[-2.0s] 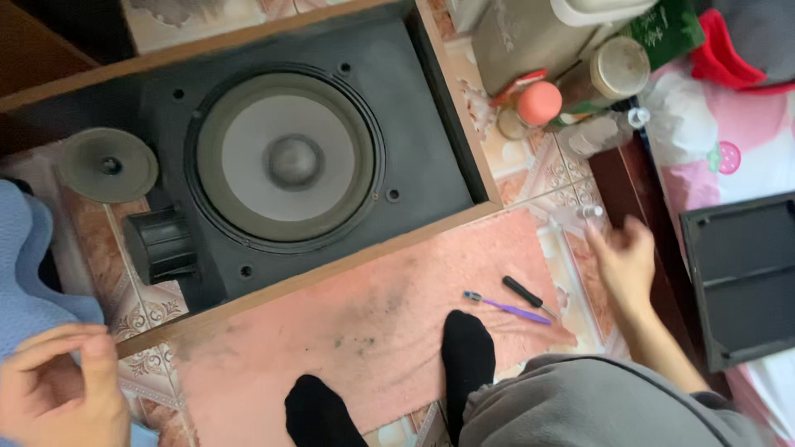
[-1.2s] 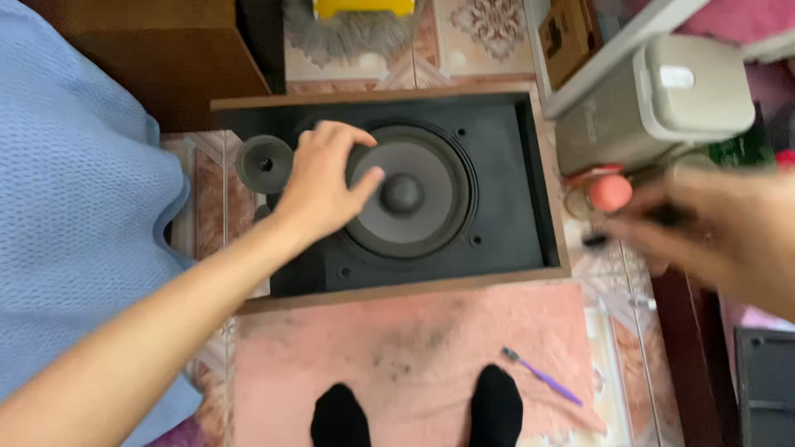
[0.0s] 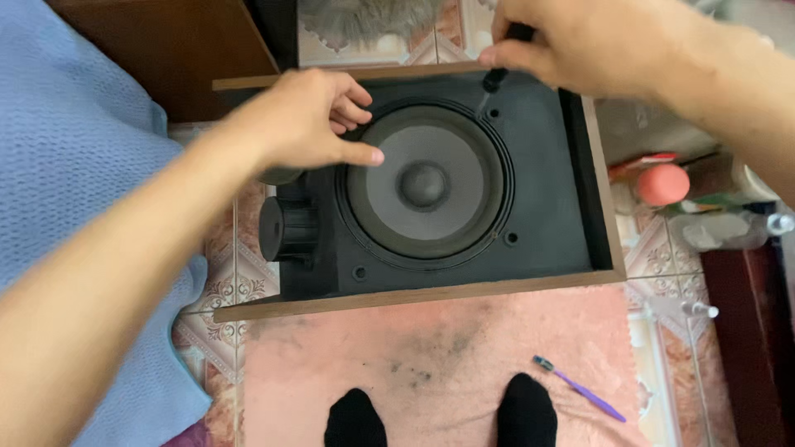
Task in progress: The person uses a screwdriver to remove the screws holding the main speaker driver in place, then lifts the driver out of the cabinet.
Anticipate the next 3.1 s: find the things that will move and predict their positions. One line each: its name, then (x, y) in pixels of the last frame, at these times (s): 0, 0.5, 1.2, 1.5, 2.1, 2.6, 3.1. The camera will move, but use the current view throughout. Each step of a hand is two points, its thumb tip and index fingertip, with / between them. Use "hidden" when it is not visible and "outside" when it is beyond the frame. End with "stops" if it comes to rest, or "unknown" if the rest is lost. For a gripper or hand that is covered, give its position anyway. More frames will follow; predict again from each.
black-handled screwdriver: (499, 72) (494, 84) (489, 98) (495, 82) (508, 48) (511, 55) (502, 68)
left hand: (382, 170)/(370, 115) (470, 121)/(490, 71) (463, 121)/(502, 105) (456, 133)/(498, 119) (516, 103)/(494, 109) (526, 113)/(502, 103) (491, 135)/(487, 119)
right hand: (495, 63)/(510, 44) (481, 75)/(506, 60) (490, 66)/(505, 56) (476, 70)/(495, 60) (470, 65)/(544, 39) (491, 92)/(501, 78) (524, 75)/(495, 79)

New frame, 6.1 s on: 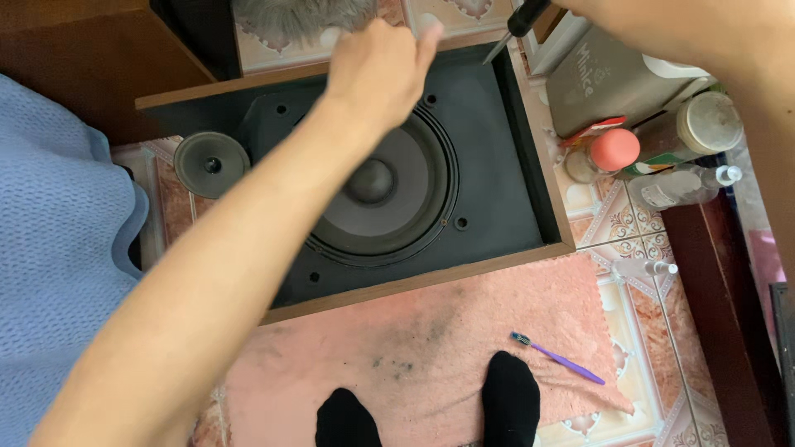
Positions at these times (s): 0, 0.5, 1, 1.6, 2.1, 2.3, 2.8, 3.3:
black-handled screwdriver: hidden hidden hidden (288, 62) (278, 58) (275, 56) (285, 80) (291, 102)
left hand: (446, 37)/(397, 85) (433, 103)/(416, 94) (414, 43)/(398, 84) (229, 111)/(259, 127) (215, 117)/(257, 122) (209, 118)/(253, 123) (286, 152)/(300, 130) (299, 130)/(304, 133)

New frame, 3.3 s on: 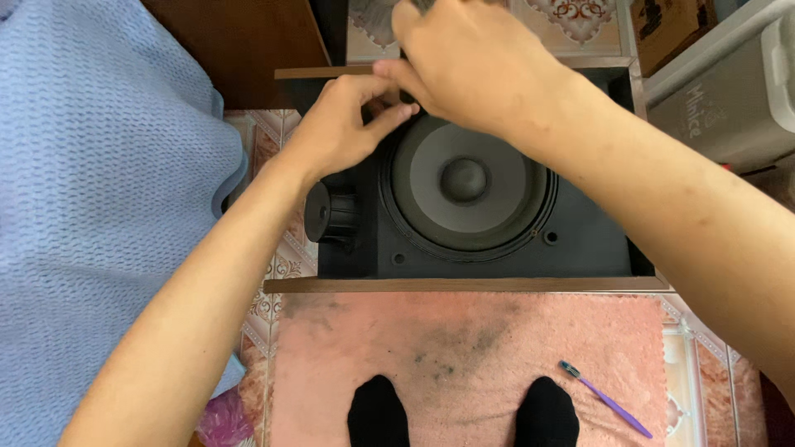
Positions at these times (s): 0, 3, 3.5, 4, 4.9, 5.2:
black-handled screwdriver: (411, 89) hidden (413, 93) (505, 62) (621, 147) (616, 144)
left hand: (414, 115)/(416, 119) (409, 127)/(411, 124) (410, 127)/(411, 115) (418, 93)/(384, 120) (383, 107)/(413, 113) (404, 103)/(417, 119)

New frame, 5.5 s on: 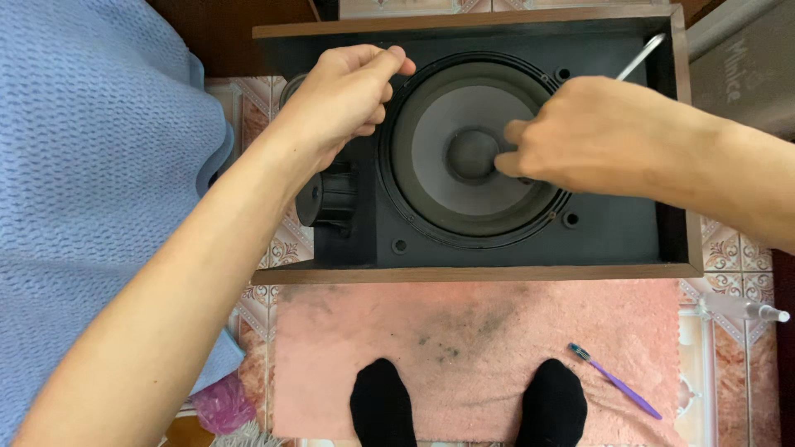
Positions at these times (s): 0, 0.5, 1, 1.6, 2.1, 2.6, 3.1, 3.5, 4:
black-handled screwdriver: (627, 71) (465, 164) (442, 158) (409, 190) hidden hidden hidden hidden hidden
left hand: (400, 54)/(413, 81) (389, 79)/(399, 109) (401, 231)/(397, 223) (398, 227)/(379, 240) (398, 233)/(371, 237) (405, 237)/(353, 237) (387, 219)/(349, 221) (396, 232)/(355, 235) (405, 227)/(351, 230)
right hand: (559, 148)/(531, 166) (463, 179)/(428, 142) (381, 177)/(418, 189) (375, 220)/(425, 182) (403, 228)/(426, 201) (414, 244)/(409, 216) (461, 201)/(435, 229) (443, 215)/(398, 226) (436, 208)/(399, 211)

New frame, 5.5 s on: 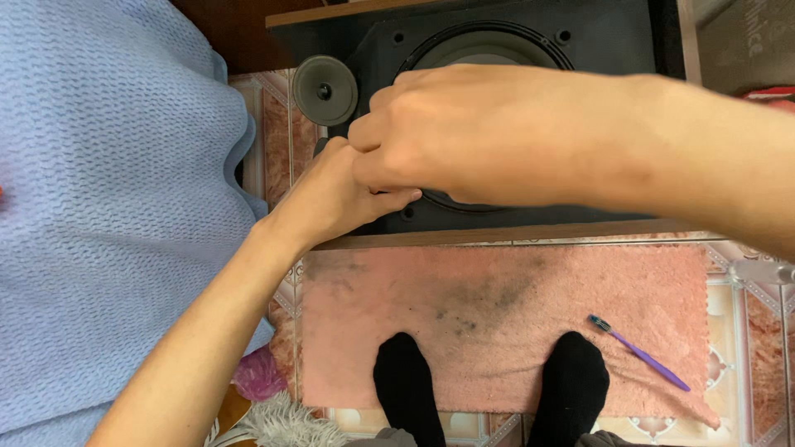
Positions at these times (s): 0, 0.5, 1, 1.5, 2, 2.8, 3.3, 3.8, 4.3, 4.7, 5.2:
black-handled screwdriver: hidden hidden hidden (621, 145) (600, 160) (581, 168) (580, 166) (629, 145) (595, 154) (591, 162) hidden
small black screws: hidden hidden hidden hidden hidden hidden hidden (407, 179) (430, 194) (463, 194) hidden
left hand: (413, 195)/(388, 202) (400, 191)/(380, 195) (408, 193)/(378, 199) (425, 200)/(396, 189) (378, 185)/(397, 193) (419, 193)/(392, 193) (422, 176)/(377, 203) (406, 147)/(407, 171) (426, 154)/(454, 149) (466, 171)/(490, 166) (552, 186)/(565, 173)
right hand: (447, 168)/(424, 194) (446, 167)/(419, 193) (457, 168)/(418, 187) (599, 142)/(623, 142) (582, 162)/(632, 150) (596, 186)/(602, 167) (622, 161)/(617, 187) (566, 161)/(593, 102) (589, 168)/(583, 164) (573, 160)/(628, 134) (583, 175)/(619, 151)

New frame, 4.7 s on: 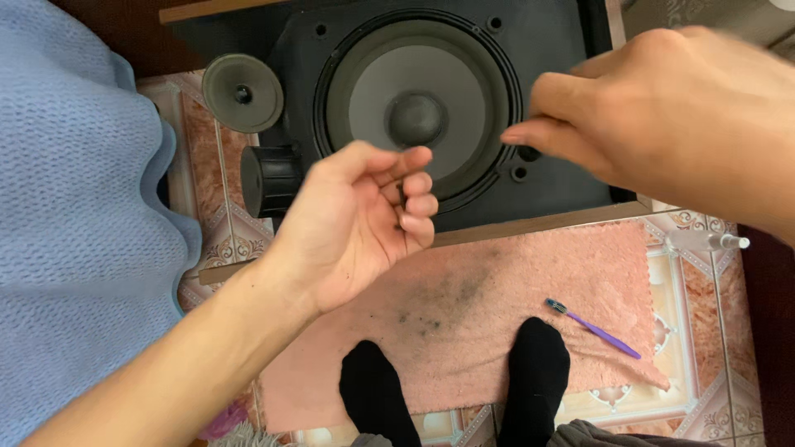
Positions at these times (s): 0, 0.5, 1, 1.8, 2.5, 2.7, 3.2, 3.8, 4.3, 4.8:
black-handled screwdriver: (530, 150) hidden hidden (532, 162) (687, 93) (683, 97) (678, 93) outside outside outside
small black screws: (401, 196) hidden hidden hidden hidden hidden (464, 201) hidden hidden (752, 238)
left hand: (402, 170)/(427, 163) (495, 178)/(507, 163) (509, 180)/(489, 187) (499, 178)/(497, 175) (527, 156)/(478, 171) (538, 116)/(479, 168) (491, 163)/(521, 182) (569, 365)/(560, 421) (663, 257)/(662, 257) (600, 320)/(623, 309)
right hand: (512, 149)/(564, 118) (523, 166)/(557, 138) (545, 165)/(588, 150) (571, 154)/(568, 161) (650, 102)/(652, 98) (648, 85)/(668, 94) (680, 55)/(675, 85) outside outside outside

